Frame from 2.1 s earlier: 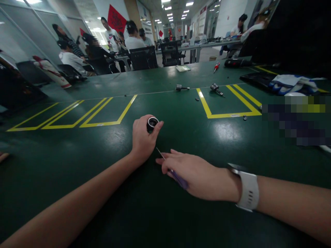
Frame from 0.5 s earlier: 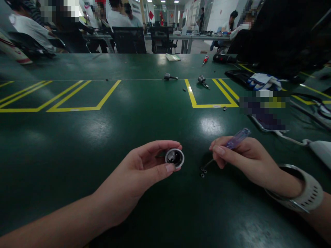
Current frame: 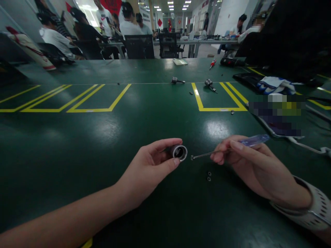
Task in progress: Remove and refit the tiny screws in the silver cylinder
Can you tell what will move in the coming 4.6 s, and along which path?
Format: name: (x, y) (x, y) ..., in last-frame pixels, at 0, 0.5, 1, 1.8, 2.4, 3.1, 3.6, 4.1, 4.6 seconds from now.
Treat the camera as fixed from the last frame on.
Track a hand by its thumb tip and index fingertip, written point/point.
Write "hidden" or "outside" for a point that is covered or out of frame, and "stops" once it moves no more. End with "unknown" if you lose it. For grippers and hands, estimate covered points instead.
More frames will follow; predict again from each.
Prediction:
silver cylinder: (179, 152) (180, 157) (178, 160) (179, 161) (178, 156) (178, 153) (182, 155) (180, 158) (180, 158)
purple-handled screwdriver: (233, 146) (227, 194) (219, 209) (218, 208) (249, 152) (233, 150) (232, 189) (217, 210) (218, 207)
tiny metal ring: (210, 174) (210, 174) (210, 174) (210, 174) (210, 174) (203, 167) hidden hidden hidden
left hand: (183, 160)/(184, 141) (186, 161)/(186, 146) (184, 161)/(188, 150) (184, 162)/(189, 151) (182, 160)/(186, 147) (180, 158)/(183, 142) (185, 165)/(186, 146) (185, 161)/(187, 150) (184, 157)/(188, 148)
right hand: (230, 144)/(222, 150) (212, 192)/(198, 182) (206, 201)/(195, 196) (205, 200)/(193, 195) (234, 151)/(232, 168) (219, 147)/(220, 162) (219, 193)/(209, 186) (217, 204)/(199, 205) (212, 197)/(204, 205)

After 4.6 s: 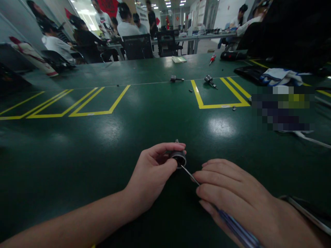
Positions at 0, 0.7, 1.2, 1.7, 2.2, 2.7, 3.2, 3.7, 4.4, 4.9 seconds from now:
silver cylinder: (178, 158) (177, 159) (174, 156) (174, 151) (176, 153) (177, 155) (177, 154) (176, 151) (184, 157) (183, 157)
purple-handled screwdriver: (217, 210) (227, 201) (244, 161) (246, 168) (215, 187) (259, 191) (247, 161) (231, 152) (241, 191) (233, 172)
tiny metal ring: (209, 178) (209, 178) (209, 178) (209, 178) (209, 180) (216, 188) (218, 185) (206, 182) hidden hidden
left hand: (182, 158)/(186, 148) (182, 156)/(185, 148) (179, 154)/(182, 145) (178, 157)/(176, 142) (179, 160)/(175, 147) (180, 161)/(176, 148) (179, 159)/(178, 148) (180, 157)/(178, 144) (186, 162)/(188, 146) (186, 162)/(188, 146)
right hand: (211, 199)/(203, 208) (215, 199)/(203, 200) (225, 159)/(232, 177) (225, 168)/(233, 182) (225, 240)/outside (226, 186)/(228, 201) (229, 158)/(242, 178) (222, 146)/(225, 160) (217, 187)/(209, 184) (212, 173)/(203, 171)

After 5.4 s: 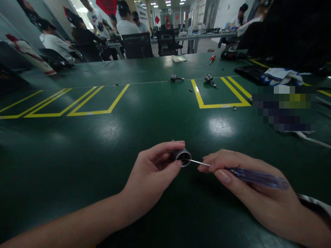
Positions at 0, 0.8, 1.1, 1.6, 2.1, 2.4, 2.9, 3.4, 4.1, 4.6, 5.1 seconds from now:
silver cylinder: (183, 157) (181, 156) (181, 155) (176, 150) (183, 156) (182, 155) (181, 154) stops
purple-handled screwdriver: (235, 173) (242, 190) (245, 201) (233, 181) (232, 205) (234, 197) (221, 191) (242, 201) (236, 169) (225, 189) (238, 216)
tiny metal ring: hidden hidden hidden (187, 170) (182, 173) (181, 174) (179, 176) (186, 172) (193, 166) (189, 161) (172, 158)
left hand: (185, 162)/(187, 146) (184, 161)/(186, 143) (184, 161)/(185, 143) (179, 155)/(180, 139) (186, 163)/(187, 146) (184, 161)/(185, 145) (184, 160)/(184, 144) (182, 156)/(180, 144) (182, 155)/(181, 143) (182, 155)/(181, 144) (180, 155)/(182, 141)
right hand: (215, 175)/(207, 172) (218, 185)/(210, 187) (221, 195)/(213, 198) (214, 181)/(211, 189) (215, 199)/(203, 205) (214, 197)/(205, 202) (210, 196)/(208, 204) (220, 193)/(208, 195) (217, 167)/(216, 178) (212, 186)/(209, 193) (218, 200)/(210, 207)

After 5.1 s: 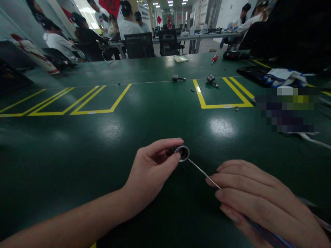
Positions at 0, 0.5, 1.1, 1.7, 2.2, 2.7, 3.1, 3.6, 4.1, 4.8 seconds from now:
silver cylinder: (182, 153) (169, 140) (152, 129) (151, 131) (150, 131) (150, 131) (154, 137) (153, 142) (158, 154) (149, 145)
purple-handled screwdriver: (243, 216) (226, 179) (178, 144) (169, 149) (170, 154) (172, 155) (177, 155) (179, 157) (182, 154) (178, 153)
tiny metal ring: (174, 158) (158, 155) (158, 155) (153, 157) (149, 159) (151, 159) (158, 162) (159, 161) stops
left hand: (184, 155)/(186, 141) (169, 141)/(169, 128) (153, 130)/(154, 119) (153, 130)/(153, 119) (153, 131)/(153, 120) (152, 131)/(154, 121) (157, 136)/(159, 127) (155, 142)/(158, 132) (160, 156)/(164, 145) (149, 144)/(152, 134)
right hand: (222, 200)/(214, 207) (211, 179)/(199, 174) (170, 141)/(167, 149) (161, 149)/(159, 158) (160, 154)/(159, 164) (162, 154)/(163, 166) (165, 151)/(169, 167) (166, 153)/(169, 170) (168, 151)/(171, 168) (167, 148)/(169, 164)

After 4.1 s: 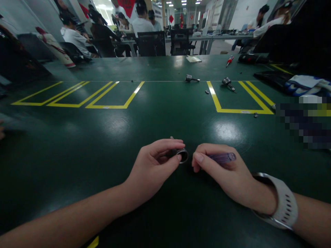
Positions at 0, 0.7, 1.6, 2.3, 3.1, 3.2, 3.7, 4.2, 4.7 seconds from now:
silver cylinder: (181, 156) (171, 145) (169, 140) (171, 151) (165, 123) (168, 114) (172, 113) (173, 117) (172, 117)
purple-handled screwdriver: (211, 159) (205, 157) (212, 187) (207, 188) (216, 133) (213, 121) (211, 112) (207, 118) (200, 118)
left hand: (183, 158)/(187, 147) (172, 145)/(174, 134) (170, 140)/(169, 129) (173, 148)/(175, 140) (168, 132)/(171, 114) (170, 124)/(171, 110) (182, 119)/(177, 111) (183, 120)/(176, 120) (183, 118)/(174, 120)
right hand: (194, 154)/(197, 173) (193, 150)/(194, 168) (197, 184)/(188, 184) (192, 182)/(184, 182) (204, 130)/(196, 137) (204, 118)/(199, 122) (205, 109)/(199, 113) (198, 116)/(192, 121) (200, 114)/(194, 117)

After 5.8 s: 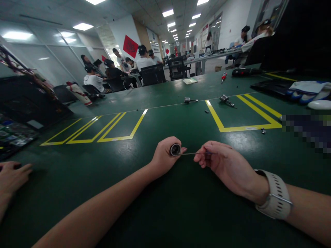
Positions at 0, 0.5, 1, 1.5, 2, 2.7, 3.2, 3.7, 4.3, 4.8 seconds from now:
silver cylinder: (175, 149) (176, 151) (179, 154) (180, 155) (178, 155) (179, 155) (179, 153) (176, 149) (177, 152) (178, 153)
purple-handled screwdriver: (204, 153) (212, 151) (209, 160) (207, 164) (204, 154) (204, 152) (211, 153) (209, 151) (203, 158) (209, 158)
right hand: (204, 145)/(202, 153) (209, 142)/(206, 152) (198, 157)/(196, 167) (199, 159)/(194, 168) (202, 148)/(198, 158) (203, 145)/(199, 154) (206, 145)/(206, 157) (203, 147)/(200, 156) (194, 159)/(189, 163) (199, 155)/(195, 164)

